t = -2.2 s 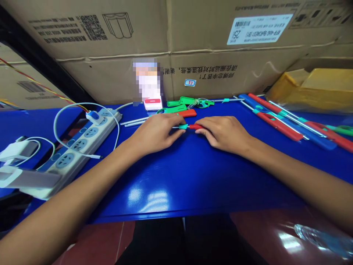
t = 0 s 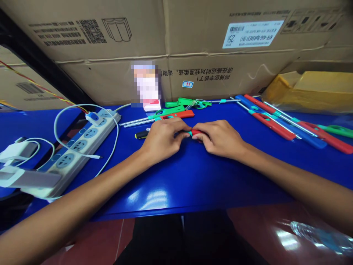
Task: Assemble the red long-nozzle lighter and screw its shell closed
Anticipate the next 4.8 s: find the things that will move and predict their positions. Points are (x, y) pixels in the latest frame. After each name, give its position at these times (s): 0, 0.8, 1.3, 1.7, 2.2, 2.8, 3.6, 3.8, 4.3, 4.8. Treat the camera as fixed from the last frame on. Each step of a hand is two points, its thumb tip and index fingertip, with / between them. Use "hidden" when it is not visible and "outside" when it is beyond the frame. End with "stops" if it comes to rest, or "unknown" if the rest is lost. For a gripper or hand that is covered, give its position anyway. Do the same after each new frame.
left hand: (185, 133)/(191, 133) (186, 135)/(183, 138) (186, 139)/(182, 142) (185, 141)/(181, 145) (185, 141)/(180, 142) (185, 139)/(180, 141) (185, 143)/(182, 147) (184, 141)/(182, 144) (181, 136)/(178, 139) (181, 139)/(176, 144)
right hand: (196, 135)/(193, 136) (196, 134)/(199, 137) (195, 136)/(199, 140) (198, 138)/(199, 142) (194, 137)/(199, 141) (194, 137)/(199, 141) (200, 142)/(197, 143) (198, 140)/(196, 142) (193, 134)/(197, 138) (196, 137)/(196, 139)

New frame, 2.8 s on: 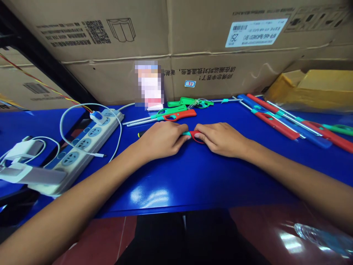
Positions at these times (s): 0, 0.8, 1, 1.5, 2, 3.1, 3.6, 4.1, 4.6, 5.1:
left hand: (188, 138)/(183, 139) (187, 142)/(185, 145) (187, 140)/(185, 142) (183, 134)/(180, 137) (184, 137)/(179, 142) (191, 137)/(185, 140) (188, 140)/(185, 141) (188, 137)/(185, 138) (188, 139)/(187, 140) (185, 132)/(183, 131)
right hand: (196, 135)/(201, 140) (203, 140)/(200, 142) (201, 139)/(199, 141) (196, 133)/(200, 137) (199, 136)/(199, 138) (195, 136)/(196, 138) (196, 137)/(195, 139) (195, 134)/(196, 139) (198, 137)/(198, 143) (200, 134)/(195, 128)

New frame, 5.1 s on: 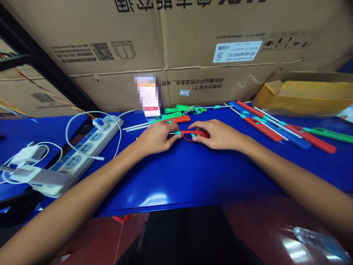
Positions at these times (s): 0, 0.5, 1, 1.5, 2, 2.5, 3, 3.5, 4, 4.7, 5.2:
red long-nozzle lighter: (186, 133) (185, 132) (185, 135) (185, 136) (185, 137) (194, 137) (193, 137) (191, 136) stops
left hand: (180, 136)/(178, 135) (181, 136)/(182, 134) (181, 137)/(181, 135) (182, 138)/(183, 135) (181, 138)/(182, 137) (188, 141)/(191, 137) (185, 140)/(188, 139) stops
right hand: (193, 137)/(189, 132) (196, 140)/(192, 133) (197, 145)/(189, 137) (198, 144)/(189, 139) (199, 145)/(190, 141) (196, 145)/(189, 140) (196, 146)/(194, 141) (195, 144)/(193, 141) (195, 145)/(192, 140) (198, 138)/(188, 137) (198, 136)/(185, 137)

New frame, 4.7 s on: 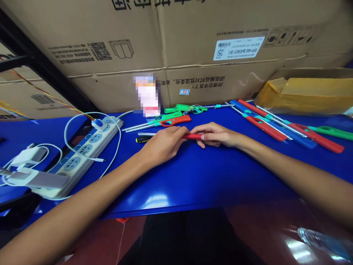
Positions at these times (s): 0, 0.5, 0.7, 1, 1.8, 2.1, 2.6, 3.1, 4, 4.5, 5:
red long-nozzle lighter: (190, 136) (190, 136) (190, 136) (191, 136) (191, 136) (189, 136) (191, 137) (201, 138) (192, 135) stops
right hand: (199, 139)/(188, 138) (198, 136)/(185, 137) (199, 134)/(185, 138) (200, 131)/(188, 141) (199, 146)/(195, 140) (199, 146)/(193, 139) (199, 146)/(195, 140) (200, 147)/(195, 142) (197, 145)/(195, 139) (196, 146)/(196, 140) (194, 145)/(192, 139)

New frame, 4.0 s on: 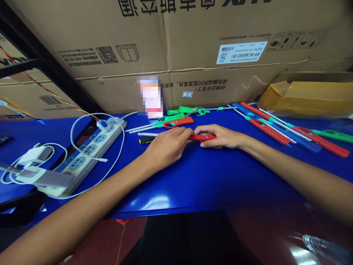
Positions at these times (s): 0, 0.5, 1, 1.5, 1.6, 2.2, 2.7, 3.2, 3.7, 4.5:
red long-nozzle lighter: (195, 137) (195, 137) (192, 136) (187, 133) (186, 133) (185, 135) (189, 130) (194, 133) (187, 127) (190, 141)
left hand: (189, 140)/(191, 139) (188, 140)/(190, 139) (187, 139)/(190, 137) (181, 133)/(183, 133) (180, 133)/(181, 133) (187, 142)/(186, 133) (181, 135)/(183, 128) (184, 135)/(184, 135) (175, 133)/(175, 137) (179, 145)/(175, 147)
right hand: (200, 147)/(198, 141) (198, 148)/(199, 142) (197, 147)/(194, 140) (202, 134)/(199, 129) (201, 136)/(198, 128) (197, 139)/(191, 132) (202, 135)/(196, 127) (204, 135)/(196, 129) (207, 127)/(204, 125) (208, 118)/(206, 127)

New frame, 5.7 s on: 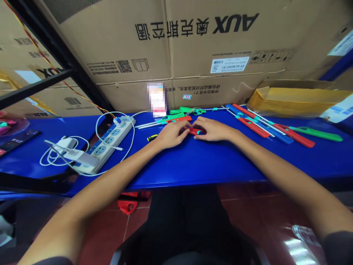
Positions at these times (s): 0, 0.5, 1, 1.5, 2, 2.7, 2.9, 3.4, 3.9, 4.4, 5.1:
black and yellow screwdriver: (152, 138) (152, 138) (152, 138) hidden hidden hidden hidden hidden (159, 133) (160, 115) (168, 106)
left hand: (188, 131)/(191, 130) (195, 120)/(194, 119) (191, 117)/(191, 119) (186, 110)/(187, 112) (183, 123)/(183, 121) (183, 132)/(183, 133) (182, 132)/(183, 133) (180, 130)/(183, 130) (159, 140)/(155, 135) (159, 121)/(159, 118) (175, 104)/(162, 108)
right hand: (195, 136)/(193, 130) (196, 135)/(192, 130) (196, 134)/(192, 130) (196, 135)/(191, 130) (187, 136)/(184, 130) (187, 135)/(185, 132) stops

